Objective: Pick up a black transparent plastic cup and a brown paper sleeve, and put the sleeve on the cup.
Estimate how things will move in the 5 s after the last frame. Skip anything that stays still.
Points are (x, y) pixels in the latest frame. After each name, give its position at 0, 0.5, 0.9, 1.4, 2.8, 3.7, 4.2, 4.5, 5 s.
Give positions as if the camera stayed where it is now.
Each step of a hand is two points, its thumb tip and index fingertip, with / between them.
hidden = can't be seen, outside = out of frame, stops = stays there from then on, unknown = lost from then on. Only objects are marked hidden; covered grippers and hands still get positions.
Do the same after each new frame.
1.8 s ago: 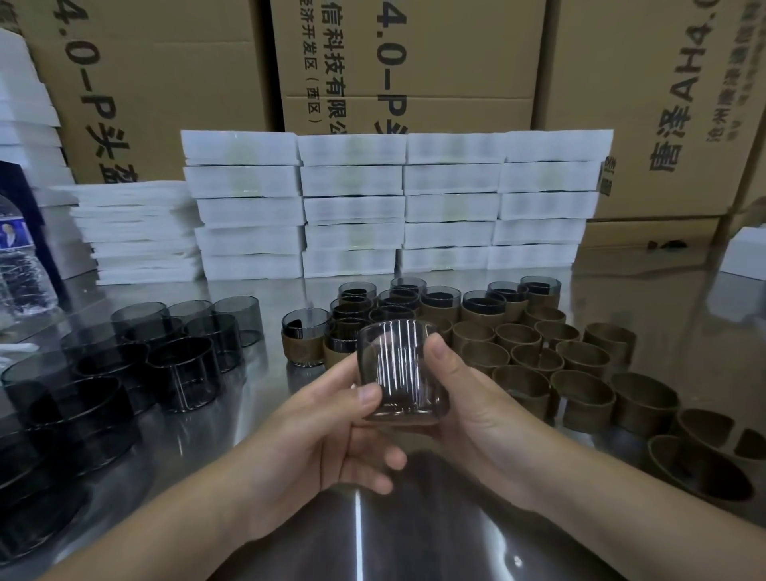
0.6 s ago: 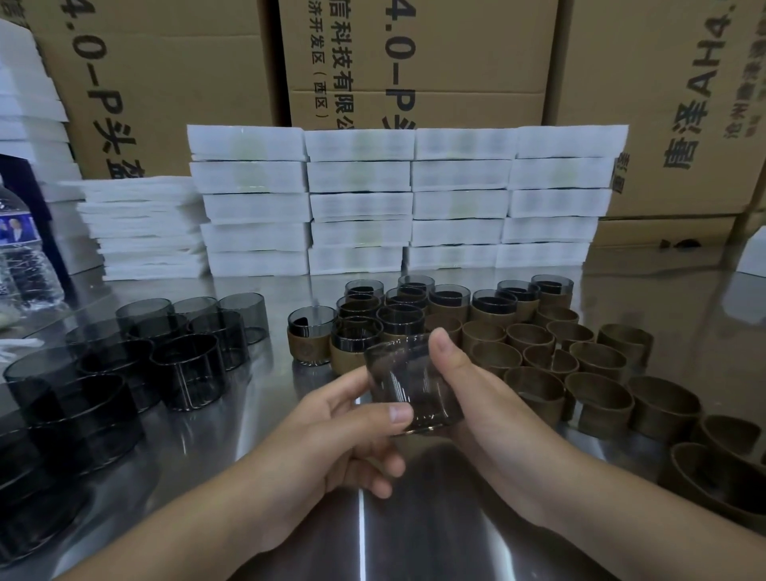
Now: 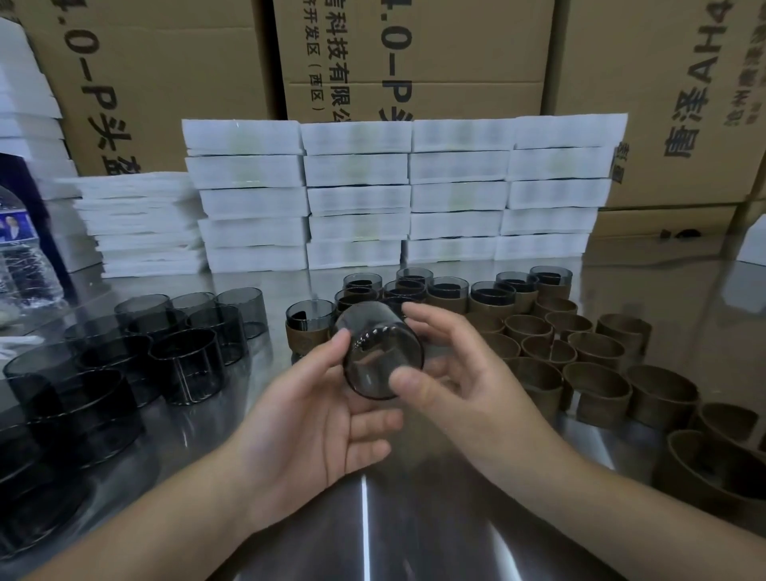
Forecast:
black transparent plastic cup: (379, 350) (408, 364) (425, 371) (426, 387) (400, 393) (389, 386) (380, 386) (387, 397) (385, 390)
brown paper sleeve: (711, 474) (711, 474) (711, 474) (711, 474) (711, 474) (615, 446) (494, 357) (427, 331) (399, 372)
left hand: (358, 336)/(424, 366) (373, 347)/(450, 418) (404, 368)/(461, 425) (403, 375)/(459, 423) (404, 408)/(420, 363) (386, 396)/(409, 375) (381, 384)/(401, 352) (356, 331)/(423, 358) (390, 390)/(409, 349)
right hand: (386, 387)/(390, 309) (373, 411)/(383, 315) (376, 397)/(407, 334) (406, 372)/(420, 348) (414, 332)/(403, 364) (579, 434)/(558, 400) (447, 348)/(479, 367) (421, 368)/(442, 366) (398, 414)/(409, 394)

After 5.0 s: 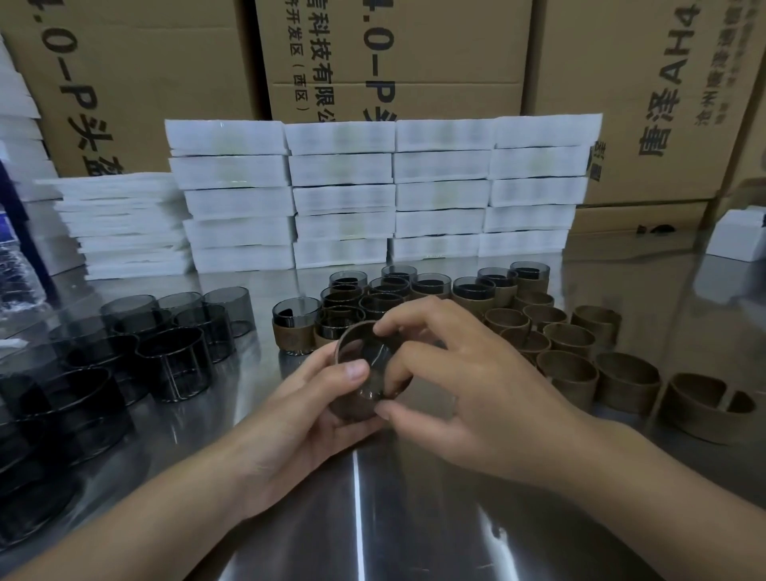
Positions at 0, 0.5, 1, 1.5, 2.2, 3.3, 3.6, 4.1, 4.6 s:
black transparent plastic cup: (365, 379) (354, 362) (362, 359) (364, 366) (373, 364) (379, 364) (380, 366) (380, 368) (375, 358)
brown paper sleeve: (372, 357) (355, 355) (363, 357) (366, 362) (372, 364) (378, 365) (380, 366) (379, 370) (376, 356)
left hand: (367, 376)/(390, 341) (347, 348)/(369, 329) (360, 374)/(372, 329) (355, 379)/(373, 336) (362, 357)/(379, 322) (356, 360)/(385, 334) (359, 366)/(387, 338) (358, 361)/(387, 340) (348, 343)/(366, 330)
right hand: (377, 401)/(388, 382) (354, 400)/(365, 313) (395, 355)/(363, 341) (399, 353)/(365, 347) (396, 319)/(369, 351) (405, 324)/(373, 360) (406, 324)/(373, 362) (405, 326)/(371, 361) (404, 332)/(368, 331)

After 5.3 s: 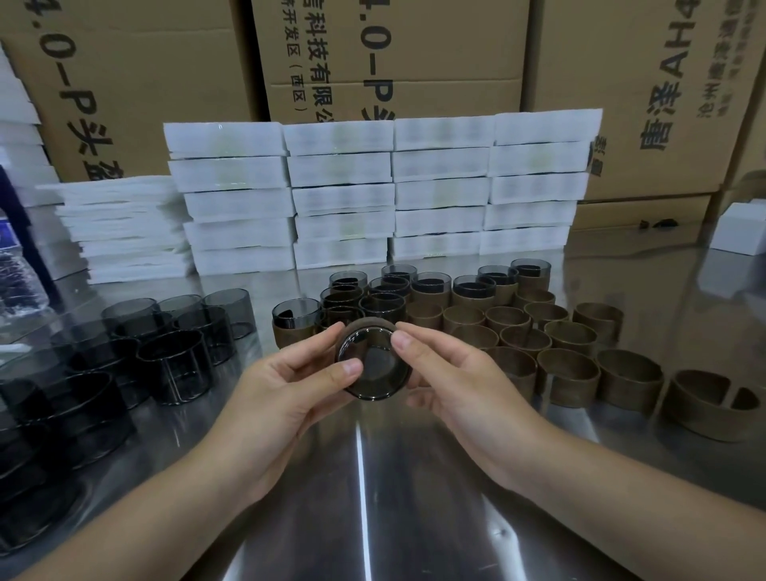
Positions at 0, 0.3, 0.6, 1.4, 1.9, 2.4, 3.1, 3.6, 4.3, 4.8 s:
black transparent plastic cup: (373, 361) (336, 364) (341, 364) (345, 345) stops
brown paper sleeve: (372, 355) (329, 360) (337, 364) (338, 387) (338, 387) (338, 387) (338, 387) hidden hidden hidden
black transparent plastic cup: (175, 367) (175, 367) (175, 367) (175, 367) (224, 359) (251, 369) (254, 324) (377, 379) (377, 375) (399, 384)
left hand: (354, 377)/(352, 324) (348, 379)/(317, 326) (365, 393)/(348, 327) (285, 342)/(290, 320) (239, 364)/(235, 310) (298, 373)/(207, 285) (308, 344)/(248, 293) (404, 459)/(389, 337) (407, 463)/(403, 337) (413, 480)/(410, 336)
right hand: (396, 335)/(381, 321) (403, 334)/(391, 347) (403, 334)/(388, 348) (403, 337)/(385, 356) (400, 342)/(382, 364) (397, 345)/(379, 372) (390, 347)/(375, 380) (382, 329)/(371, 361) (389, 335)/(354, 364) (379, 343)/(357, 376)

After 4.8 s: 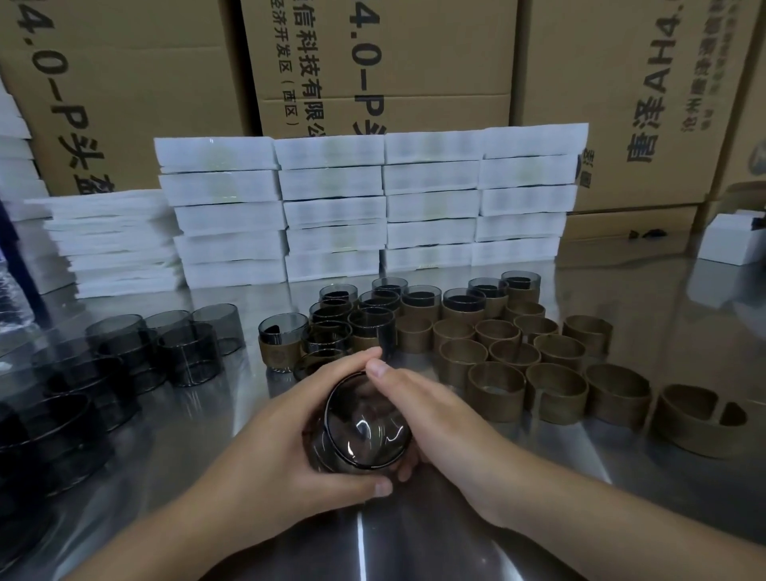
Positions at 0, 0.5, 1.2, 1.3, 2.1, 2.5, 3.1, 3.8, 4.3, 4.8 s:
black transparent plastic cup: (361, 423) (369, 430) (371, 427) (370, 424) (372, 442) (364, 419) (398, 367) (383, 372) (377, 364) (400, 370)
left hand: (396, 506)/(393, 356) (399, 513)/(380, 337) (397, 512)/(382, 343) (396, 509)/(380, 341) (403, 535)/(407, 386) (408, 493)/(402, 373) (435, 413)/(404, 344) (410, 418)/(386, 347) (371, 380)/(349, 323) (441, 421)/(389, 324)
right hand: (362, 363)/(342, 396) (353, 370)/(351, 401) (329, 423)/(352, 387) (325, 432)/(347, 384) (327, 416)/(335, 400) (372, 359)/(339, 392) (423, 342)/(389, 364) (373, 383)/(355, 357) (387, 349)/(356, 359) (371, 360)/(371, 348)

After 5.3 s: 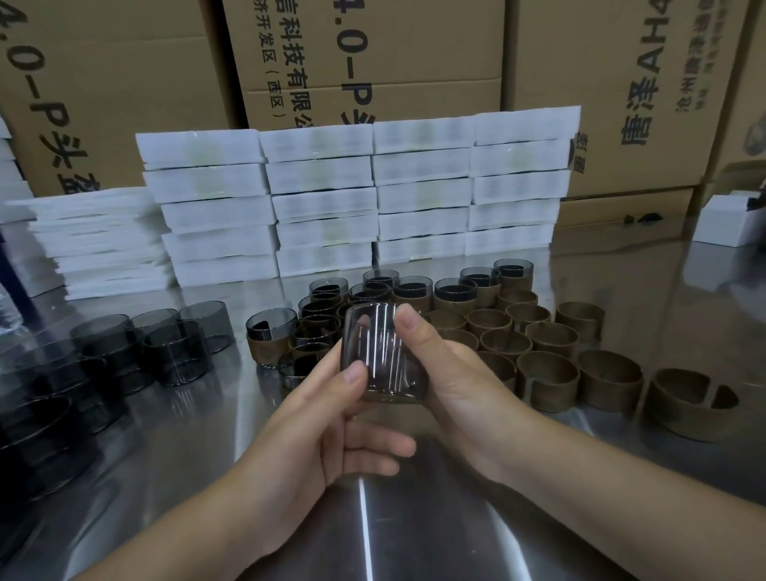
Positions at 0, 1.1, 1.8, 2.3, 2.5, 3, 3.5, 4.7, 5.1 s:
black transparent plastic cup: (384, 352) (380, 358) (373, 362) (378, 368) (378, 368) (373, 356) (358, 357) (395, 373) (398, 375)
left hand: (378, 379)/(395, 335) (393, 379)/(397, 336) (378, 402)/(401, 364) (390, 406)/(395, 352) (384, 402)/(397, 354) (361, 396)/(399, 377) (345, 351)/(407, 353) (355, 347)/(435, 393) (362, 363)/(426, 386)
right hand: (385, 309)/(345, 354) (396, 309)/(346, 359) (379, 324)/(343, 375) (365, 338)/(367, 357) (367, 336)/(360, 361) (391, 315)/(347, 367) (392, 320)/(370, 323) (335, 385)/(362, 334) (344, 362)/(359, 337)

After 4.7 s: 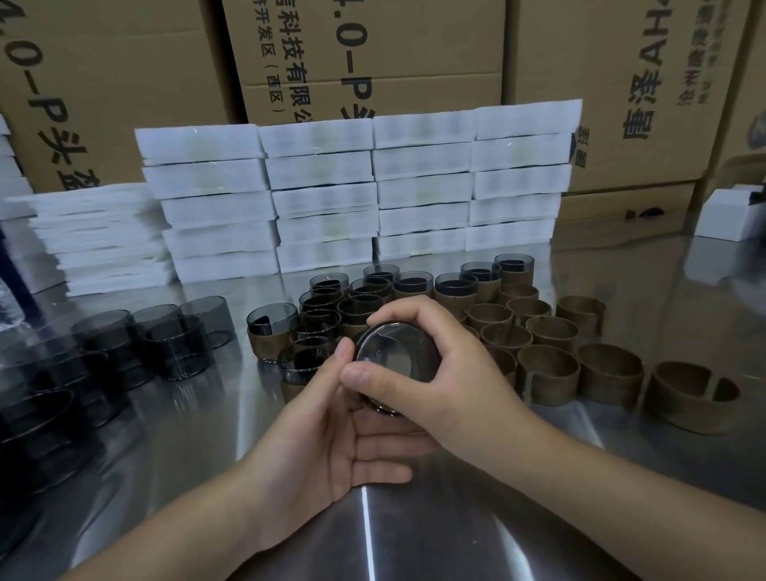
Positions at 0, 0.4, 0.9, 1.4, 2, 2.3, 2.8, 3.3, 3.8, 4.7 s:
black transparent plastic cup: (395, 365) (398, 367) (393, 375) (381, 381) (377, 386) (377, 385) (373, 391) (374, 392) (373, 384) (379, 385)
brown paper sleeve: (503, 363) hidden hidden hidden (481, 393) (479, 387) (453, 325) (381, 357) (376, 355) (391, 372)
left hand: (355, 340)/(435, 385) (362, 355)/(427, 379) (355, 342)/(410, 368) (405, 378)/(397, 350) (397, 378)/(396, 366) (371, 367)/(389, 367) (377, 365)/(395, 368) (336, 328)/(414, 352) (378, 390)/(391, 348) (388, 428)/(400, 351)
right hand: (335, 377)/(362, 327) (344, 354)/(359, 329) (379, 329)/(362, 325) (407, 292)/(388, 330) (485, 349)/(459, 382) (495, 365)/(425, 353) (433, 329)/(434, 321) (384, 391)/(352, 306) (386, 382)/(343, 307) (411, 366)/(369, 342)

